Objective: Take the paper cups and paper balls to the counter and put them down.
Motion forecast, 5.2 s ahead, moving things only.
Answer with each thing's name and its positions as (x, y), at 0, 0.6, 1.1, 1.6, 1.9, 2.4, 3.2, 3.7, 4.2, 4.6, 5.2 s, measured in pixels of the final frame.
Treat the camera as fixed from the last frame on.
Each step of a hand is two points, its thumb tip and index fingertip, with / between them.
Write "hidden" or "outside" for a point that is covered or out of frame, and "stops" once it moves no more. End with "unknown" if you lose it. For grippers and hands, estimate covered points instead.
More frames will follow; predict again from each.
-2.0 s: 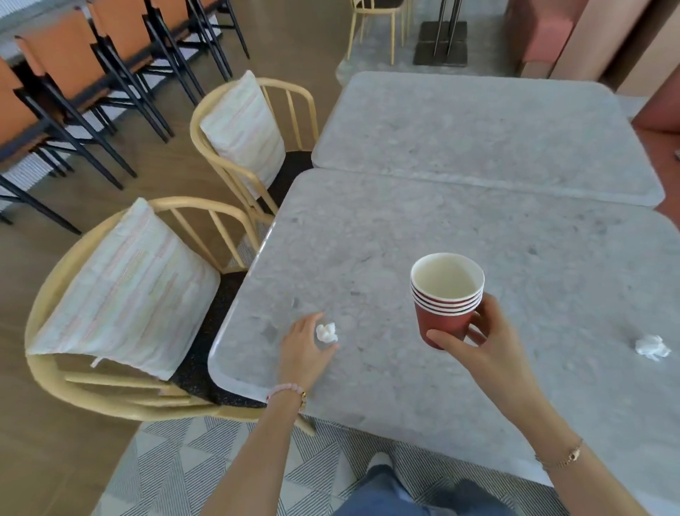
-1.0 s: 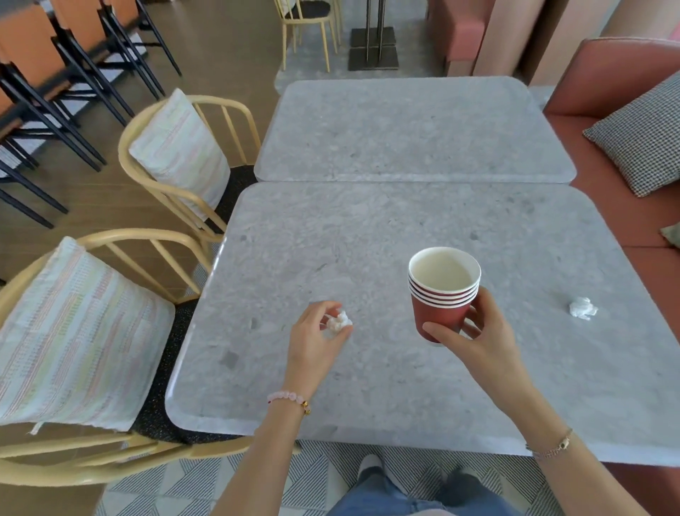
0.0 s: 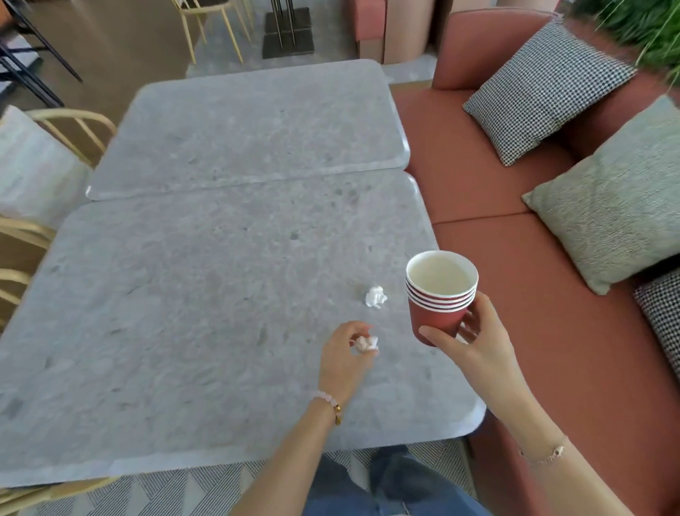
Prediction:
stack of red paper cups: (440, 296) (464, 298) (469, 297) (473, 301) (466, 304) (466, 309) (466, 309) (468, 279) (449, 265) (431, 269) (214, 418)
crumpled white paper ball: (367, 344) (384, 347) (383, 346) (383, 346) (383, 346) (382, 346) (381, 326) (378, 277) (356, 255) (333, 297) outside
crumpled white paper ball: (375, 297) (375, 297) (375, 297) (376, 307) (375, 320) (380, 327) (379, 319) (372, 270) (347, 247) (322, 295) outside
left hand: (375, 350)/(373, 331) (396, 363)/(390, 336) (378, 303)/(376, 279) (379, 311)/(382, 301) (369, 326)/(383, 310) (390, 358)/(391, 316) (388, 335)/(389, 314) (391, 289)/(387, 262) (373, 267)/(360, 232) (354, 306)/(333, 276) outside
right hand: (418, 333)/(444, 290) (440, 333)/(472, 290) (441, 329)/(479, 290) (444, 330)/(484, 296) (436, 332)/(478, 297) (438, 339)/(477, 303) (438, 339)/(477, 303) (438, 311)/(479, 274) (420, 302)/(456, 259) (415, 314)/(432, 257) (230, 479)/(219, 402)

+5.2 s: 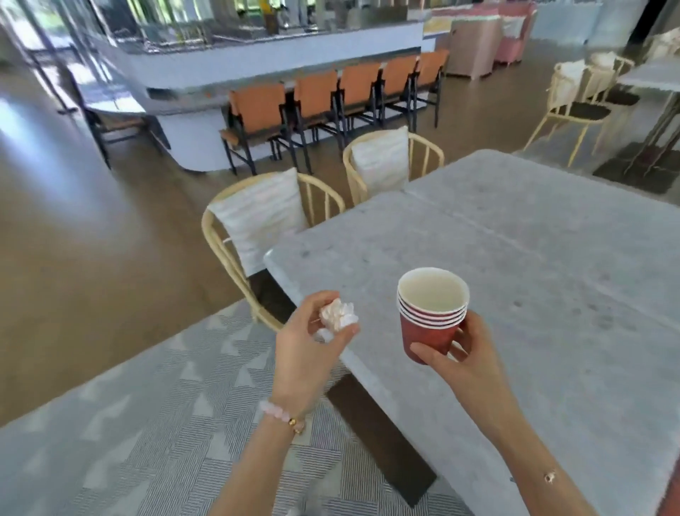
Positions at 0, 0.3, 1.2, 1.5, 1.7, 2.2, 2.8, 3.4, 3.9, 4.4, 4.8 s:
stack of red paper cups: (431, 314) (288, 283) (60, 229) (62, 183) (70, 167) (100, 141) (146, 107) (206, 83) (252, 74) (286, 64) (323, 60)
crumpled white paper ball: (341, 317) (202, 305) outside outside (13, 190) (57, 150) (113, 110) (185, 85) (237, 74) (271, 62) (308, 59)
crumpled white paper ball: (333, 313) (188, 303) outside outside outside (48, 146) (108, 106) (181, 82) (235, 72) (270, 60) (307, 58)
left hand: (359, 326)/(342, 296) (220, 311)/(197, 285) outside (7, 206)/outside (23, 188)/(5, 175) (63, 150)/(52, 139) (117, 111)/(112, 101) (187, 85)/(186, 78) (238, 76)/(239, 69) (272, 63)/(274, 57) (310, 61)/(311, 56)
right hand: (410, 349)/(440, 310) (274, 318)/(293, 275) (48, 255)/(64, 224) (57, 206)/(63, 182) (64, 186)/(72, 164) (91, 154)/(104, 139) (138, 117)/(150, 107) (199, 91)/(208, 82) (246, 81)/(254, 74) (279, 71)/(286, 64) (317, 65)/(323, 59)

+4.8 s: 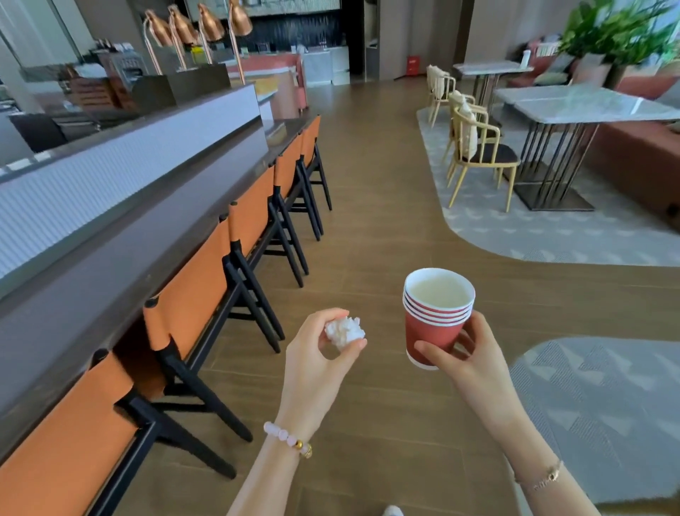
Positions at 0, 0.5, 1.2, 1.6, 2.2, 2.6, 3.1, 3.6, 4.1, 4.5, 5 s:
stack of red paper cups: (437, 317) (425, 200) (404, 130) (408, 111) (407, 95) (391, 84) (378, 81) (370, 72) (354, 69) (340, 69) (323, 66)
crumpled white paper ball: (347, 333) (370, 206) (372, 128) (383, 111) (386, 96) (375, 84) (363, 81) (356, 74) (342, 71) (329, 69) (316, 67)
crumpled white paper ball: (337, 329) (364, 204) (368, 127) (380, 110) (383, 96) (372, 84) (361, 81) (354, 74) (340, 70) (327, 69) (314, 67)
left hand: (365, 341)/(353, 314) (380, 211)/(374, 198) (377, 132)/(374, 123) (388, 114)/(385, 107) (390, 98)/(387, 93) (378, 86)/(376, 81) (366, 83)/(364, 79) (359, 75)/(356, 72) (344, 72)/(342, 69) (331, 70)/(329, 68) (318, 68)/(316, 65)
right hand: (415, 349)/(439, 313) (411, 219)/(427, 198) (395, 141)/(405, 128) (401, 120)/(409, 109) (401, 103)/(407, 94) (387, 91)/(392, 83) (374, 87)/(379, 81) (367, 77)/(370, 72) (352, 74)/(354, 70) (338, 73)/(340, 70) (323, 70)/(323, 66)

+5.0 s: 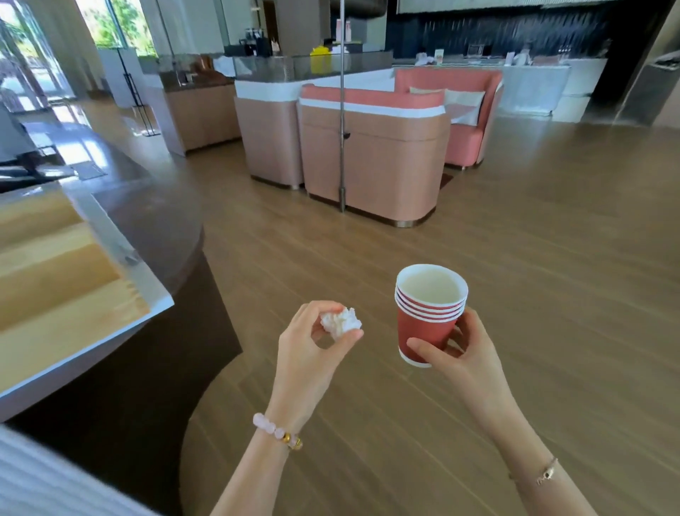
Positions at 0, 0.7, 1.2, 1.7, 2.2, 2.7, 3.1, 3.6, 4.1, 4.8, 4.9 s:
stack of red paper cups: (429, 314) (344, 179) (302, 150) (280, 126) (250, 118) (225, 110) (211, 102) (199, 98) (186, 92) (186, 86) (188, 86)
crumpled white paper ball: (344, 323) (303, 182) (272, 157) (259, 131) (229, 123) (206, 113) (196, 102) (183, 98) (171, 92) (175, 86) (176, 86)
crumpled white paper ball: (333, 321) (298, 182) (267, 156) (256, 131) (226, 122) (203, 112) (193, 102) (181, 97) (169, 92) (173, 86) (174, 86)
left hand: (362, 331)/(350, 311) (312, 186)/(306, 175) (278, 158)/(272, 151) (265, 134)/(260, 126) (233, 124)/(227, 119) (210, 114)/(205, 109) (200, 104)/(194, 99) (187, 99)/(183, 94) (174, 94)/(170, 89) (178, 88)/(174, 84) (179, 87)/(176, 84)
right hand: (409, 346)/(432, 308) (335, 194)/(346, 176) (296, 162)/(303, 147) (277, 135)/(280, 126) (247, 125)/(250, 117) (222, 116)/(224, 110) (210, 107)/(211, 102) (197, 103)/(199, 98) (184, 96)/(186, 91) (185, 90)/(187, 86) (186, 89)/(188, 86)

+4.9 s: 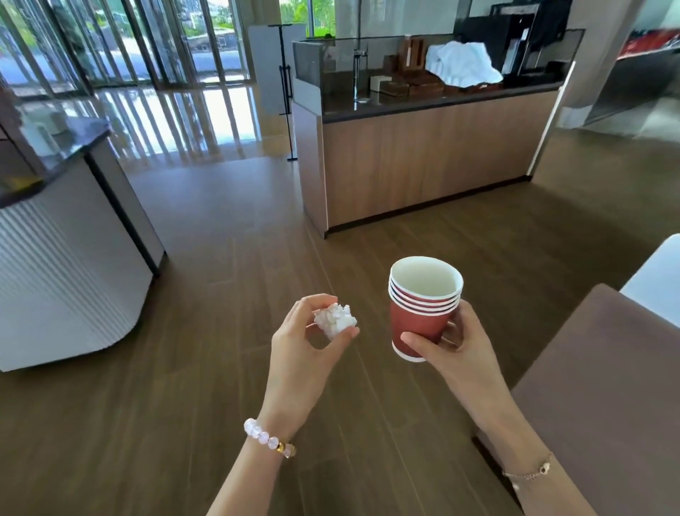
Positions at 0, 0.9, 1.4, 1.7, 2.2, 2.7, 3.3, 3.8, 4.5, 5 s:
stack of red paper cups: (424, 307) (482, 178) (564, 154) (621, 152) outside outside outside outside outside outside
crumpled white paper ball: (339, 320) (442, 181) (525, 159) (578, 160) outside outside outside outside outside outside
crumpled white paper ball: (327, 317) (437, 178) (521, 156) (575, 156) outside outside outside outside outside outside
left hand: (357, 331)/(341, 304) (445, 172)/(446, 157) (529, 150)/(533, 137) (582, 150)/(587, 137) outside outside outside outside outside outside
right hand: (400, 341)/(425, 301) (463, 191)/(488, 180) (544, 165)/(569, 155) (599, 160)/(627, 156) outside outside outside outside outside outside

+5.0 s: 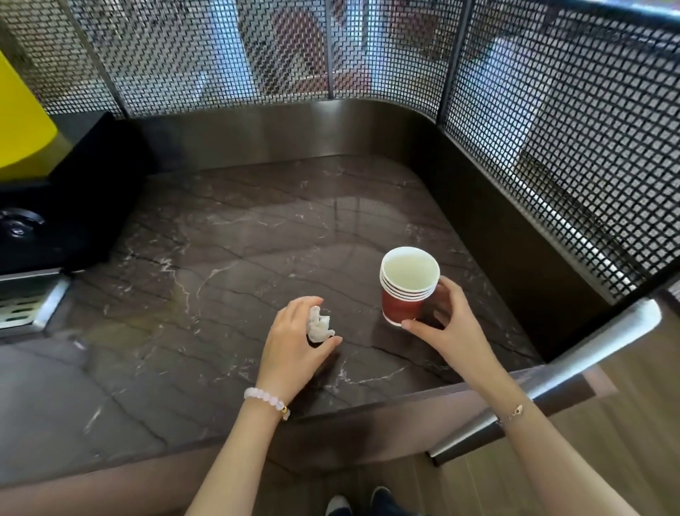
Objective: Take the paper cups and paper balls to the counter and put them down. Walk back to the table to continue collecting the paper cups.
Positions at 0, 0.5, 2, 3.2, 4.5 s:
crumpled white paper ball: (320, 328) hidden (316, 411) hidden hidden
crumpled white paper ball: (314, 318) hidden (303, 400) hidden hidden
left hand: (339, 340)/(324, 303) (358, 282)/(339, 242) outside/(626, 423) outside outside
right hand: (400, 325)/(427, 278) (447, 268)/(472, 213) outside outside outside

